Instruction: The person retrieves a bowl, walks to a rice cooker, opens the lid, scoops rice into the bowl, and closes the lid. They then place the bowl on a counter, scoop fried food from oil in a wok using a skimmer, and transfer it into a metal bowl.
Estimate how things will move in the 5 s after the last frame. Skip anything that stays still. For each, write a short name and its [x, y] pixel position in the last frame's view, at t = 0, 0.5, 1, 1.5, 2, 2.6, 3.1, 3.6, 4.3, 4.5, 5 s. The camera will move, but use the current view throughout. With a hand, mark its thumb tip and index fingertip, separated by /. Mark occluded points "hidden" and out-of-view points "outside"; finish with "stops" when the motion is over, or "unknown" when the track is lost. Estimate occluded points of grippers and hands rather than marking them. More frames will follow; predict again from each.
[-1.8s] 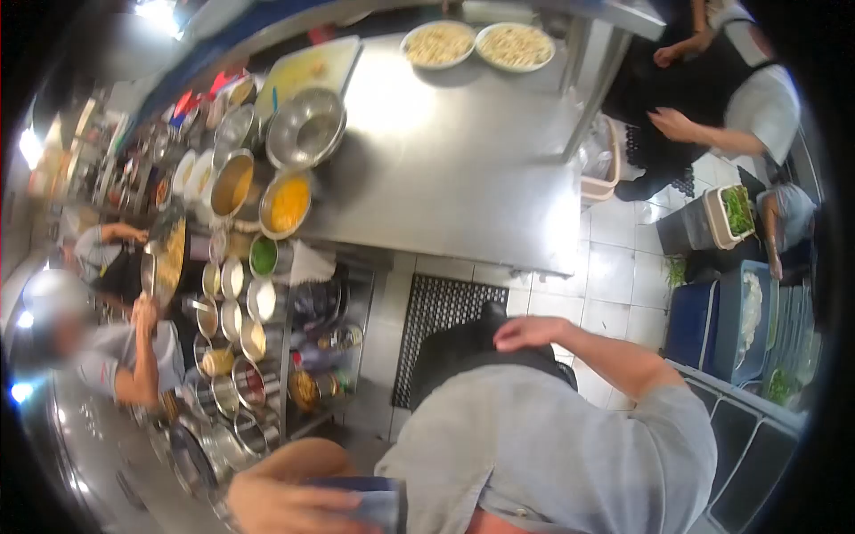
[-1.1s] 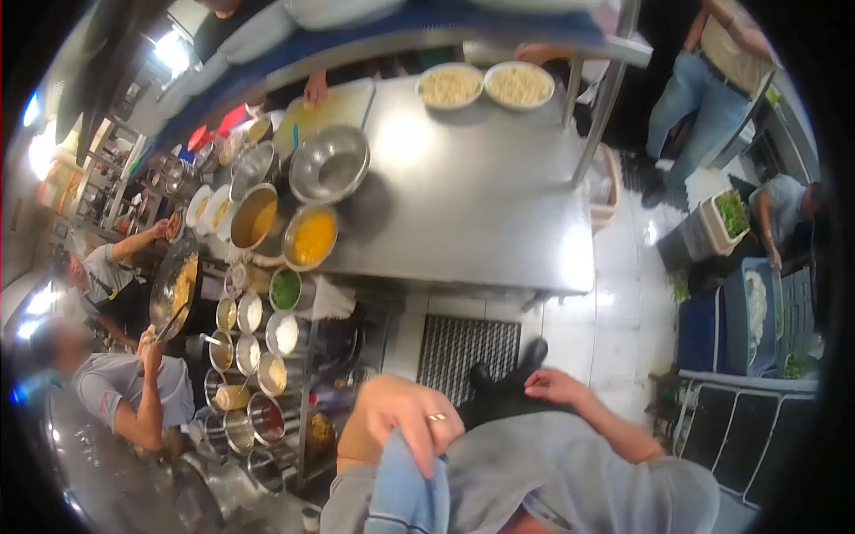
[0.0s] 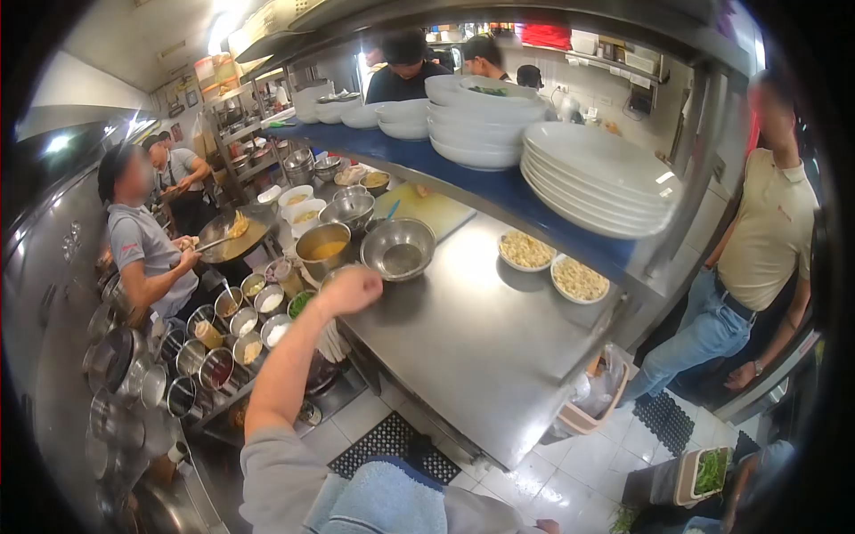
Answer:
white ceramic bowl: [405, 111] [412, 107] [381, 91] [368, 316] [480, 384] [568, 454] [699, 397] [695, 364] [672, 255] [661, 239] [623, 192]
left hand: [378, 290]/[377, 287] [387, 114]/[384, 123] [350, 101]/[353, 98] [313, 285]/[317, 274] [439, 386]/[444, 382] [529, 464]/[526, 469] [666, 416]/[662, 411] [674, 391]/[670, 386] [663, 280]/[658, 279] [655, 265]/[648, 266] [625, 217]/[614, 217]
right hand: [531, 514]/[532, 516] [494, 459]/[495, 462] [483, 484]/[483, 488] [503, 533]/outside outside outside [632, 533]/outside [681, 450]/[679, 450] [680, 390]/[679, 392] [683, 369]/[685, 370] [621, 252]/[618, 255]

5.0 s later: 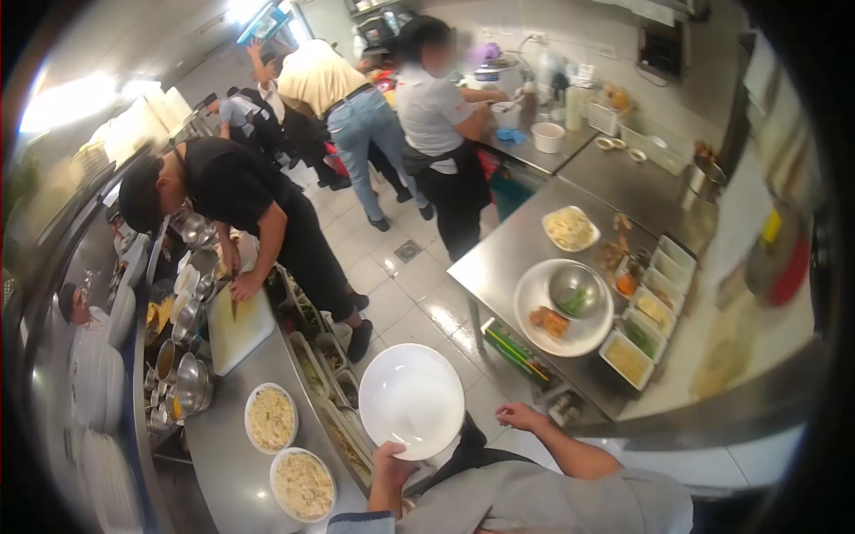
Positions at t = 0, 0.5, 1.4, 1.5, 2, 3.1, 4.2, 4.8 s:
white ceramic bowl: [412, 400] [351, 274] [356, 152] [362, 145] [380, 138] [383, 139] [387, 129] [391, 121]
left hand: [401, 447]/[410, 418] [339, 310]/[345, 291] [338, 168]/[346, 163] [343, 160]/[352, 156] [361, 144]/[368, 142] [363, 140]/[374, 143] [367, 132]/[379, 134] [371, 123]/[385, 125]
right hand: [497, 416]/[497, 414] [425, 309]/[424, 309] [405, 120]/[405, 120] [408, 119]/[408, 118] [383, 109]/[385, 104] [375, 89]/[376, 84] [377, 90]/[391, 77] [386, 85]/[397, 74]

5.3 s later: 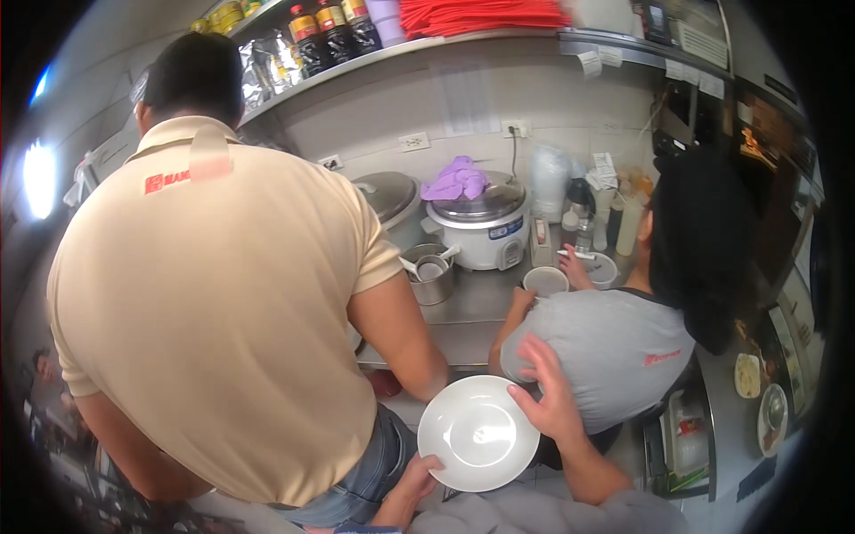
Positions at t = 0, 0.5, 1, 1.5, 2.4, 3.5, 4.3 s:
white ceramic bowl: [478, 433] [451, 407] [396, 397] [378, 340] [371, 297] [372, 306] [371, 307]
purple cloth: [456, 180] [456, 180] [456, 180] [448, 181] [455, 178] [464, 164] [469, 181]
left hand: [440, 465]/[449, 440] [426, 451]/[432, 428] [376, 433]/[376, 412] [356, 361]/[358, 352] [345, 309]/[355, 302] [345, 320]/[353, 312] [346, 325]/[354, 318]
right hand: [514, 389]/[525, 346] [512, 390]/[516, 349] [438, 285]/[444, 260] [457, 171]/[456, 158] [471, 176]/[476, 159] [473, 153]/[478, 141] [354, 190]/[351, 189]

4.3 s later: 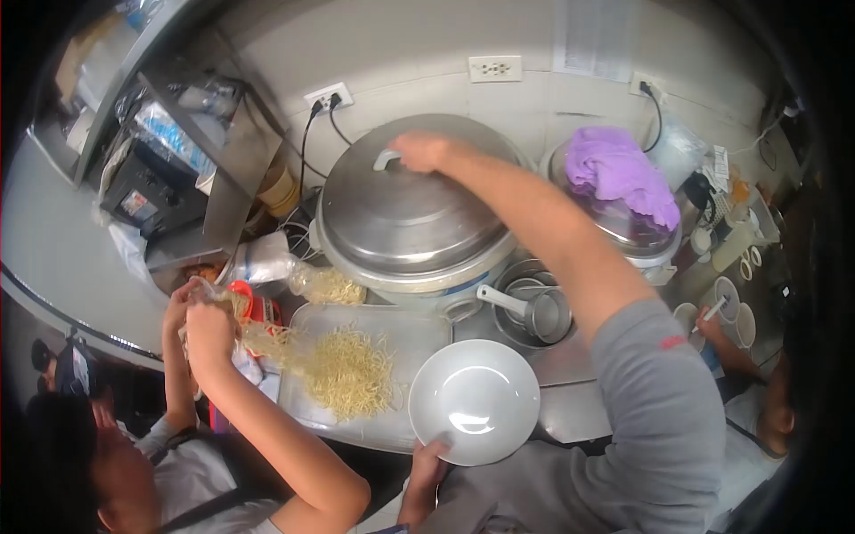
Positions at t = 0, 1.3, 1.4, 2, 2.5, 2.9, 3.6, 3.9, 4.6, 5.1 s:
white ceramic bowl: [474, 402] [466, 408] [463, 406] [468, 402] [500, 394] [502, 412] [469, 408] [481, 408] [470, 403] [483, 400]
purple cloth: [617, 171] [617, 171] [617, 171] [617, 171] [610, 166] [560, 101] [454, 135] [463, 139] [478, 142] [478, 142]
smaller steel rice cooker lid: [619, 207] [619, 207] [619, 207] [619, 207] [609, 199] [566, 148] [466, 169] [473, 166] [477, 174] [477, 174]
left hand: [445, 447]/[445, 418] [445, 453]/[439, 426] [443, 455]/[437, 426] [444, 447]/[442, 419] [469, 441]/[471, 412] [468, 458]/[467, 428] [441, 453]/[441, 424] [451, 453]/[449, 426] [435, 443]/[440, 422] [447, 438]/[451, 406]
right hand: [404, 164]/[393, 158] [409, 158]/[399, 155] [408, 159]/[400, 156] [409, 163]/[399, 150] [617, 164]/[619, 144] [580, 88]/[559, 66] [466, 129]/[470, 116] [470, 128]/[477, 98] [564, 298]/[564, 294] [595, 337]/[596, 316]

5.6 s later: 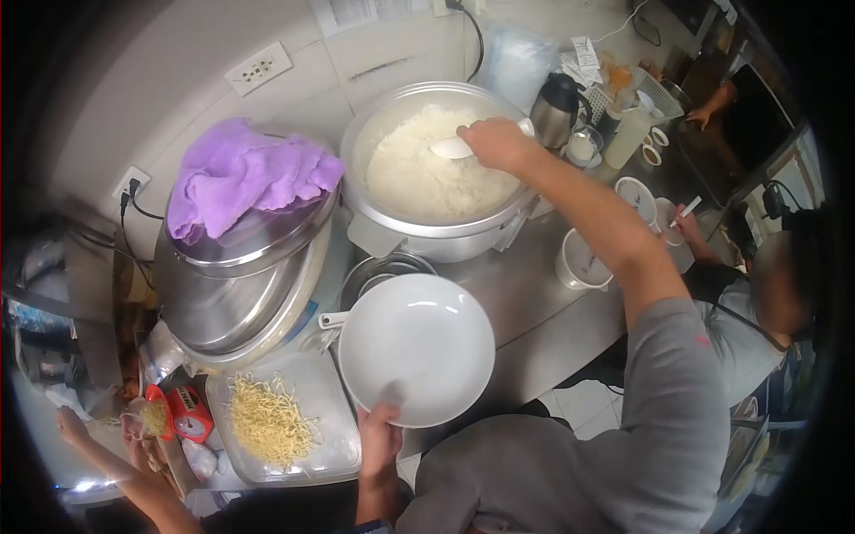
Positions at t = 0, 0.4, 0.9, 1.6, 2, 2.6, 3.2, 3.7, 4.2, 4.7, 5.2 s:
white ceramic bowl: [415, 350] [432, 313] [436, 314] [427, 314] stops
white plastic rice paddle: [464, 146] [455, 188] [455, 206] [471, 179] [442, 240] [486, 146] [468, 188] [457, 238] [447, 312] [444, 289] [463, 172]
left hand: [390, 405]/[384, 376] [414, 368]/[413, 341] [416, 366]/[419, 341] [399, 364]/[403, 337] [399, 365]/[402, 339] [405, 366]/[405, 337] [405, 368]/[410, 343] [404, 366]/[406, 339] [405, 367]/[410, 340] [407, 368]/[412, 344] [404, 370]/[403, 342]
right hand: [482, 145]/[476, 141] [485, 190]/[482, 190] [479, 208]/[473, 202] [489, 187]/[480, 186] [485, 239]/[467, 233] [463, 174]/[458, 172] [471, 195]/[468, 185] [479, 244]/[477, 228] [501, 305]/[474, 296] [498, 285]/[472, 276] [507, 170]/[484, 160]

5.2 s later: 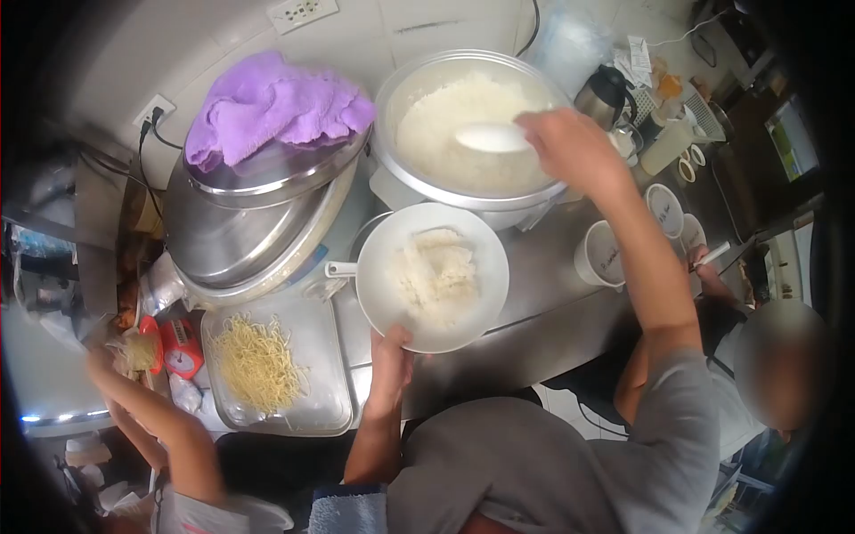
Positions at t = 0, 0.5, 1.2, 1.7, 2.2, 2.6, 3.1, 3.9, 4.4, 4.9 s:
white ceramic bowl: [433, 278] [436, 277] [438, 277] [433, 277] [427, 275] [425, 274] [419, 274] [408, 283] [410, 298] [406, 298]
white plastic rice paddle: [502, 138] [497, 101] [507, 131] [487, 167] [467, 159] [468, 169] [496, 148] [431, 269] [421, 323] [440, 305]
left hand: [406, 332]/[409, 302] [410, 332]/[408, 301] [410, 330]/[416, 299] [406, 328]/[413, 296] [399, 327]/[406, 296] [398, 326]/[404, 294] [389, 323]/[402, 295] [384, 327]/[400, 299] [382, 342]/[395, 311] [378, 346]/[388, 316]
right hand: [548, 143]/[526, 130] [467, 125]/[461, 121] [531, 153]/[526, 148] [501, 171]/[500, 166] [488, 165]/[483, 157] [479, 174]/[478, 164] [501, 153]/[509, 156] [478, 309]/[460, 269] [490, 343]/[456, 315] [503, 323]/[470, 301]

